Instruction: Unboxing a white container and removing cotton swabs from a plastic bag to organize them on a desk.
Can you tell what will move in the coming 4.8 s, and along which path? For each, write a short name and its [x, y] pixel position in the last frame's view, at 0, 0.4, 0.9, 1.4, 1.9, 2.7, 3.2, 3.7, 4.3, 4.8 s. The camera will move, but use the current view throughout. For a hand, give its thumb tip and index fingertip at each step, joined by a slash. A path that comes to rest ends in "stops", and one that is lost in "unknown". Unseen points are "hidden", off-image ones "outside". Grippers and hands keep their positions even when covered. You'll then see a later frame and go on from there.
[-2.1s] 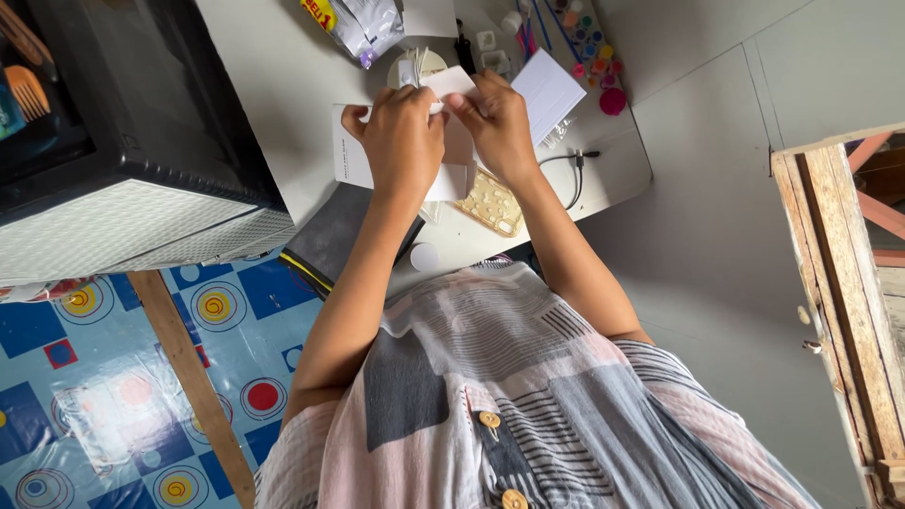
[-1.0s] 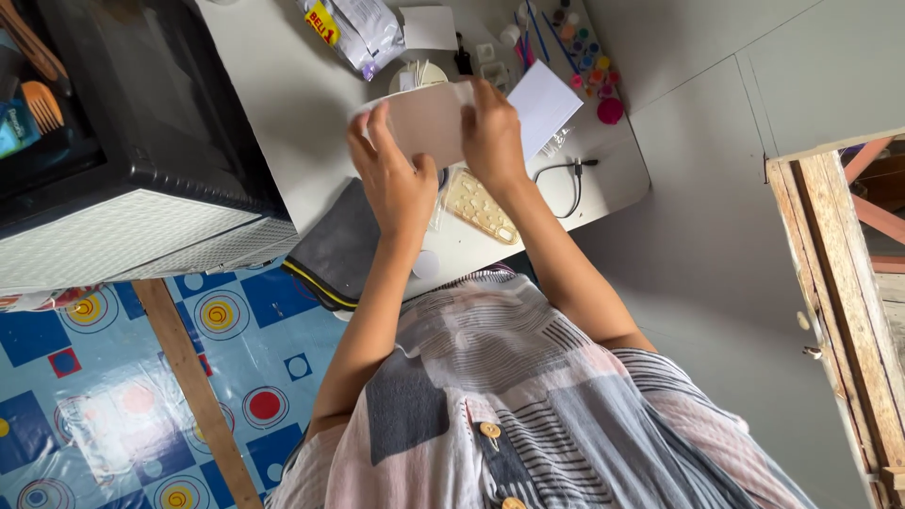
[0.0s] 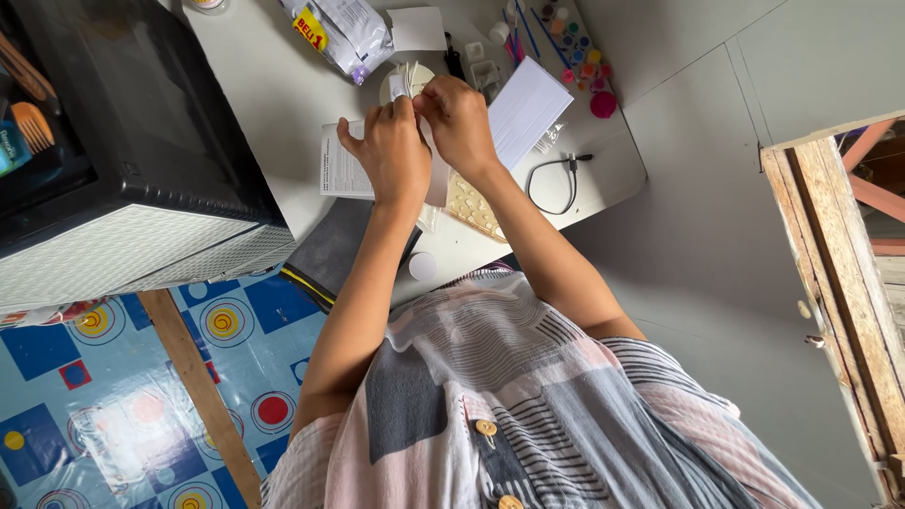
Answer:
white cardboard box: [385, 163] [384, 165] [377, 149] [411, 156] [389, 113] outside outside outside stops
white cardboard flap: [436, 105] [431, 97] [434, 84] [473, 78] [444, 139] [456, 139] [456, 139] hidden hidden hidden
pale lavender box with lid: [529, 109] [529, 109] [529, 109] [529, 109] [529, 109] [529, 109] [529, 109] [529, 109] [453, 154] [382, 147]
left hand: [399, 133]/[410, 120] [400, 121]/[405, 119] [421, 118]/[414, 112] [403, 117]/[405, 114] [338, 100]/[339, 102] [457, 1]/outside outside [508, 3]/[481, 8] [418, 104]/[439, 108] [442, 7]/outside
right hand: [418, 97]/[425, 110] [409, 97]/[426, 92] [434, 83]/[453, 102] [484, 64]/[485, 84] [446, 80]/[451, 55] outside outside [525, 42]/[530, 36] [491, 99]/[516, 92] [504, 63]/[524, 74]

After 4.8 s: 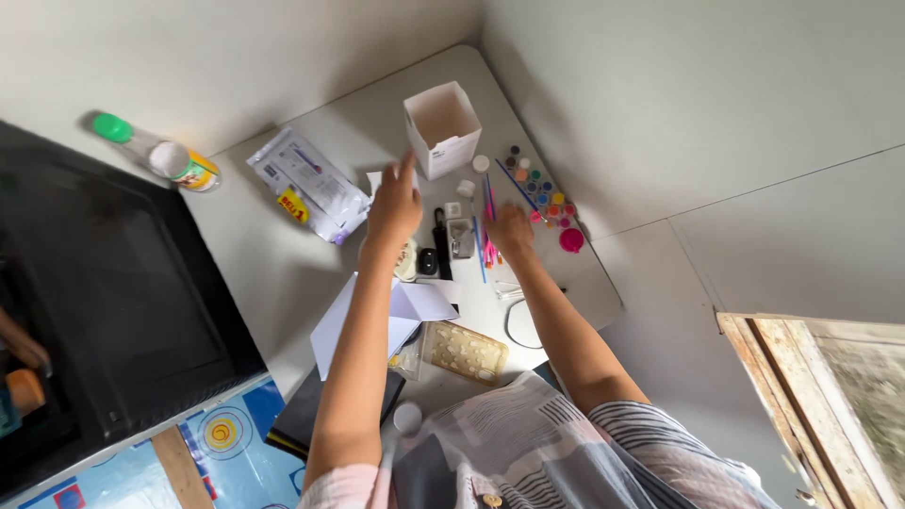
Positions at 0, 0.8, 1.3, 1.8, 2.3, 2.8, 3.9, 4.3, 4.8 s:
white cardboard box: [443, 129] [453, 145] [455, 157] [459, 167] [455, 155] stops
bunch of pink and blue paintbrushes: [489, 230] [489, 230] [489, 230] [514, 232] [503, 163] [459, 161] stops
pair of paintbrushes, one pink and one blue: [481, 250] [481, 250] [481, 250] [481, 250] [481, 250] [481, 250] [513, 222] [515, 134] hidden
left hand: [412, 193]/[411, 153] [430, 176]/[403, 138] [456, 187]/[450, 178] [462, 198]/[446, 193] [453, 185]/[446, 178] [451, 185]/[446, 173] [452, 190]/[449, 166] [450, 188]/[455, 178] [456, 188]/[455, 176]
right hand: [477, 212]/[498, 215] [481, 161]/[465, 110] [507, 190]/[510, 189] [509, 239]/[508, 234] [491, 166]/[487, 155] [495, 144]/[482, 149] [512, 192]/[513, 196] [525, 134]/[526, 125] [526, 189]/[522, 187]

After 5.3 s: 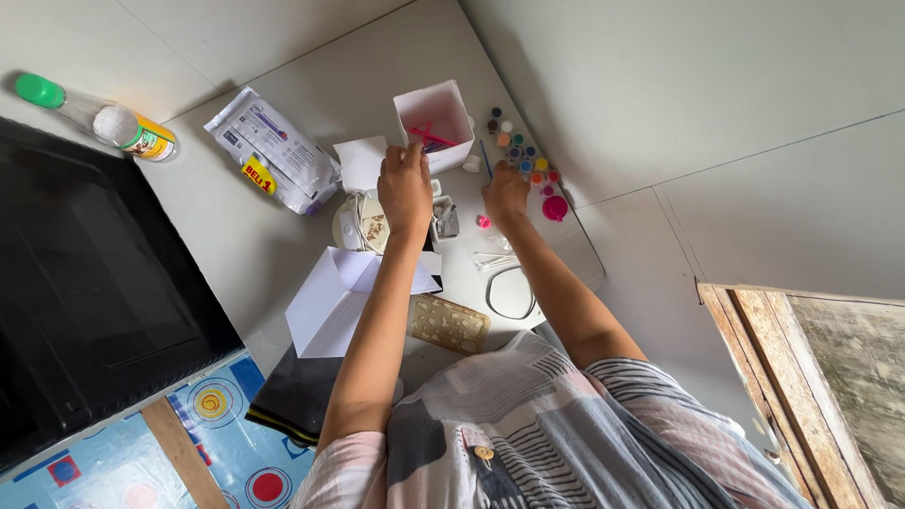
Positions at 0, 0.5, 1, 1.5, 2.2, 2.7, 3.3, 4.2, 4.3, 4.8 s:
blue paintbrush: [488, 163] [494, 101] hidden hidden [413, 129] [470, 119] hidden hidden hidden hidden
strips of colorful paint pots: [522, 151] [522, 151] [522, 151] [509, 151] [504, 193] [504, 193] [495, 166] [466, 142] [462, 140] [438, 118]
left hand: [424, 159]/[421, 150] [418, 160]/[418, 144] [424, 157]/[422, 142] [444, 157]/[435, 128] [382, 125]/[392, 127] [406, 148]/[409, 139] [430, 158]/[427, 142] stops
right hand: [493, 185]/[497, 177] [489, 105]/[484, 105] [517, 136]/[516, 116] [505, 181]/[520, 157] [466, 125]/[468, 100] [484, 116]/[484, 120] [497, 204]/[511, 188] [491, 162]/[488, 128] [484, 149]/[483, 122] [464, 125]/[466, 97]

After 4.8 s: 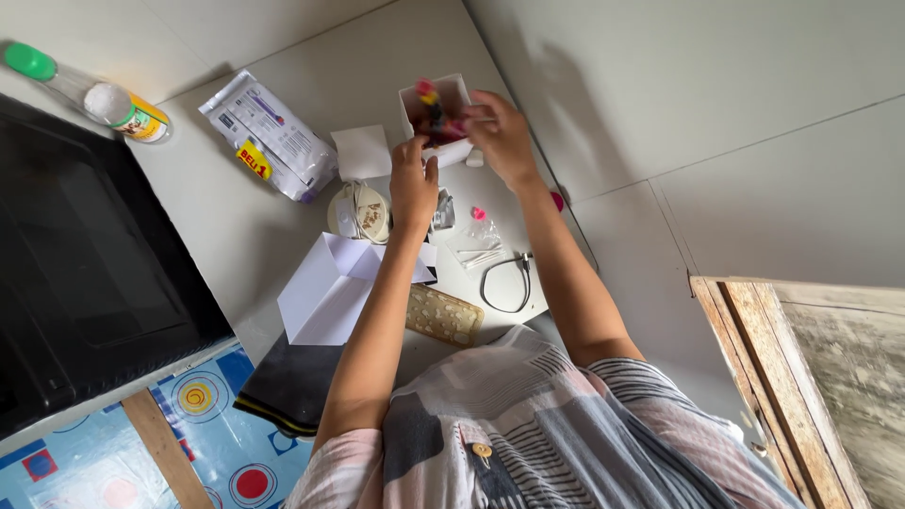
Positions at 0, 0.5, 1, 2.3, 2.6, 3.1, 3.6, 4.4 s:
white cardboard box: [437, 120] [442, 126] [445, 137] [442, 132] [436, 133] [413, 117] [402, 84] [430, 76]
strips of colorful paint pots: [440, 115] [441, 129] [441, 129] [437, 130] [434, 131] [416, 127] [397, 82] [425, 68]
round magenta pot: [557, 201] [557, 201] [501, 192] hidden hidden hidden hidden hidden
left hand: [431, 159]/[428, 140] [431, 157]/[431, 151] [432, 166]/[432, 163] [410, 148]/[397, 94] [418, 154]/[428, 112] [391, 128]/[372, 115] [408, 92]/[361, 73] [396, 170]/[392, 156]
right hand: [466, 122]/[469, 94] [530, 168]/[523, 155] [501, 201]/[501, 179] [481, 139]/[473, 130] [455, 126]/[443, 121] [437, 119]/[444, 107] [450, 138]/[445, 113] [483, 179]/[477, 166]

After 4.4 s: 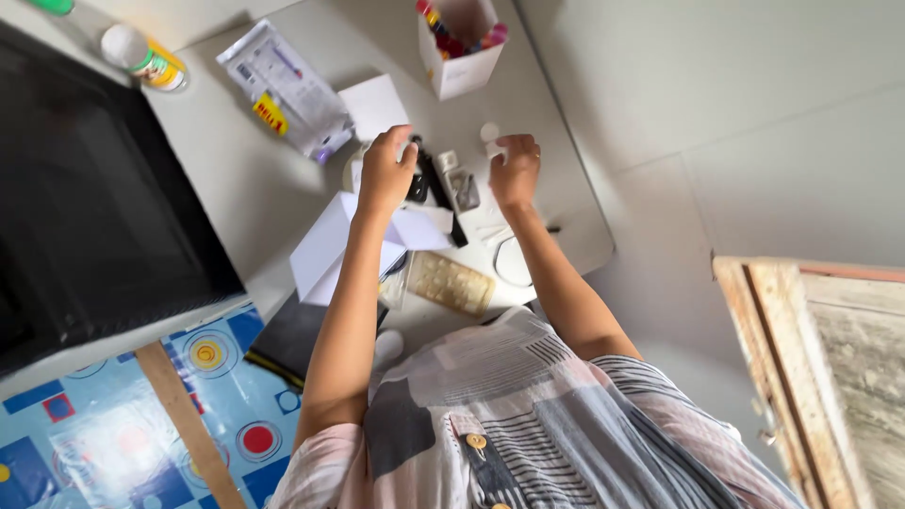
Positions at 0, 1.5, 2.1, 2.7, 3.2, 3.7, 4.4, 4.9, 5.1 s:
white cardboard box: [460, 47] [460, 47] [460, 47] [460, 47] [460, 47] [460, 47] [469, 44] [501, 52] [499, 52]
clear plastic bag of cotton swabs: [493, 226] [506, 181] [495, 176] [484, 156] [468, 108] [458, 31] [472, 38] [504, 47] [497, 48]
looped black cable: [516, 260] [497, 214] [479, 262] stops
left hand: [416, 144]/[412, 129] [490, 208]/[492, 198] [476, 183]/[471, 175] [463, 171]/[460, 161] [428, 115]/[466, 107] [417, 119]/[434, 111] [421, 132]/[428, 120] [432, 137]/[440, 127] [430, 136]/[439, 128]
right hand: [504, 158]/[499, 145] [508, 201]/[508, 183] [512, 174]/[499, 169] [489, 173]/[496, 164] [472, 138]/[474, 100] [480, 42]/[465, 13] [473, 65]/[471, 66] [514, 85]/[499, 64] [510, 89]/[484, 68]

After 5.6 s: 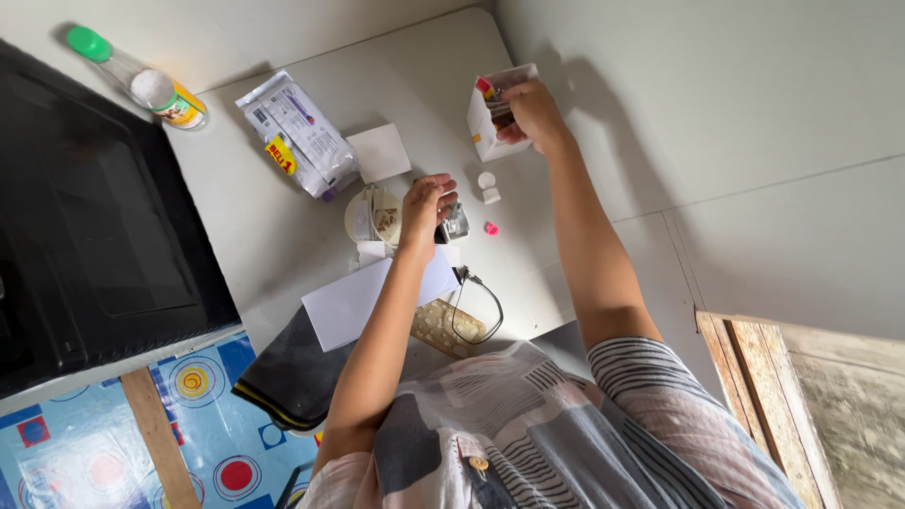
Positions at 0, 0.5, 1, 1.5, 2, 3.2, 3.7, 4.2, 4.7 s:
white cardboard box: [502, 112] [484, 103] [493, 108] stops
clear plastic bag of cotton swabs: [503, 102] [487, 106] [521, 123] [473, 217] [487, 231] [428, 212] [414, 223] [420, 240] [423, 250]
left hand: [440, 185]/[448, 180] [487, 157]/[493, 120] [494, 121]/[498, 119] [469, 231]/[475, 219] [473, 234]/[497, 216] [394, 226]/[401, 213] [376, 220]/[382, 214] [392, 235]/[402, 232] [408, 238]/[410, 243]
right hand: [514, 98]/[500, 98] [505, 106]/[509, 111] [562, 109]/[552, 109] [489, 227]/[487, 183] [477, 207]/[467, 210] [456, 215]/[472, 213] [443, 236]/[440, 224] [444, 238]/[439, 238] [431, 255]/[431, 222]

